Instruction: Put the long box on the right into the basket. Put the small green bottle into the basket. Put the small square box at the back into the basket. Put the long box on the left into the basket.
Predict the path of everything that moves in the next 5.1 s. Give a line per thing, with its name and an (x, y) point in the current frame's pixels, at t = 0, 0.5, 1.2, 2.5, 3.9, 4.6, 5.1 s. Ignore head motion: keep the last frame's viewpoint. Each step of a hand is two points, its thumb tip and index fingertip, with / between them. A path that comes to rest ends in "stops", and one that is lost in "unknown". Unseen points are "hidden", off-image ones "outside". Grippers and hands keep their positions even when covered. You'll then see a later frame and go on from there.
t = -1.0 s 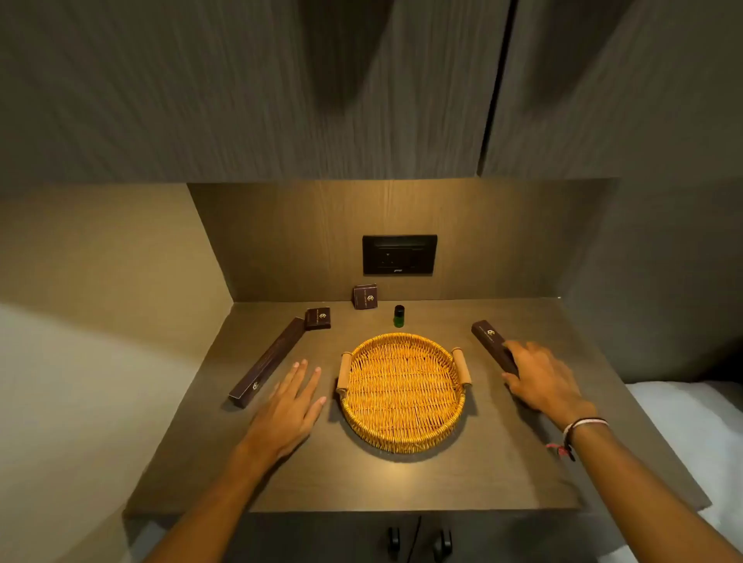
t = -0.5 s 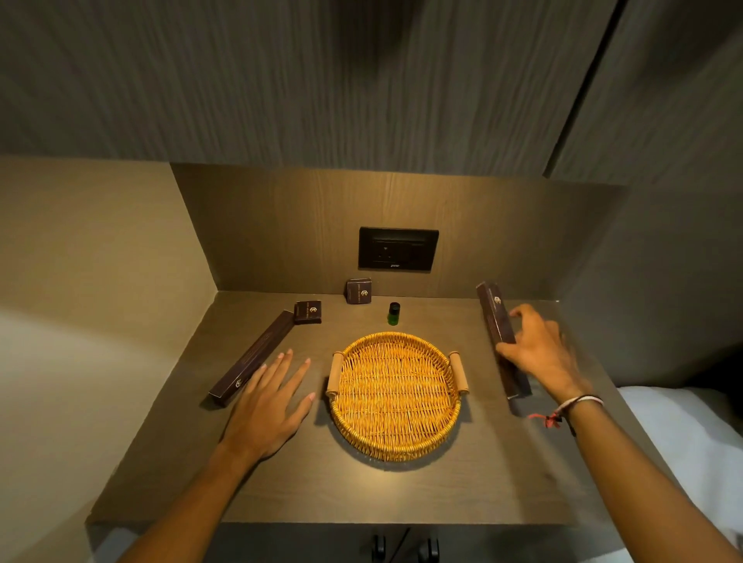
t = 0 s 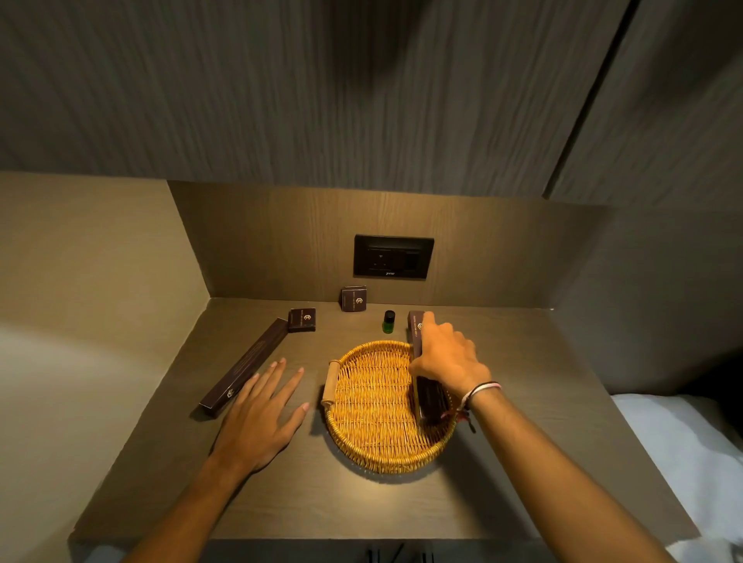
small green bottle: (389, 322) (389, 322) (381, 319) (387, 350) stops
small square brown box: (353, 300) (353, 300) (353, 300) (350, 299) (390, 437) stops
left hand: (304, 404)/(299, 366) (303, 403)/(298, 365) (303, 403)/(299, 364) (304, 403)/(299, 364) (303, 403)/(298, 365) (303, 402)/(300, 366) (251, 361)/(241, 351)
right hand: (412, 370)/(423, 328) (400, 337)/(410, 317) (383, 321)/(382, 305) (365, 301)/(357, 286) (377, 385)/(375, 378) (468, 368)/(475, 344) (466, 374)/(475, 347)

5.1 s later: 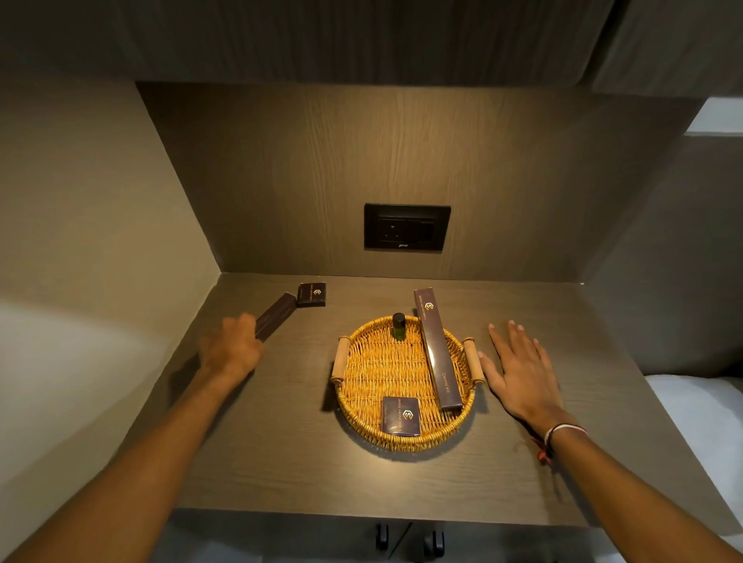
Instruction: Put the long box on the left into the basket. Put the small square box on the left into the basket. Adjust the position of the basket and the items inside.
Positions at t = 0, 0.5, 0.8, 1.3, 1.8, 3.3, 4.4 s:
long dark brown box: (438, 349) (438, 349) (438, 349) (438, 349) (438, 349) (438, 349) (442, 372)
long dark brown box: (255, 331) (369, 328) (363, 348) (366, 354) stops
small square brown box: (311, 295) (311, 295) (311, 295) (320, 290) (318, 293) (397, 385) (397, 385)
round wicker basket: (405, 382) (405, 382) (405, 382) (405, 382) (405, 382) (403, 387) (403, 405)
left hand: (259, 337)/(250, 327) (388, 319)/(366, 316) (384, 346)/(363, 303) (339, 290)/(320, 280) (316, 298)/(320, 275) (350, 337)/(344, 362) (357, 315)/(344, 309)
right hand: (484, 352)/(495, 325) (483, 351)/(494, 325) (482, 351)/(494, 325) (483, 350)/(494, 325) (483, 349)/(494, 326) (457, 335)/(467, 359) (438, 319)/(448, 319)

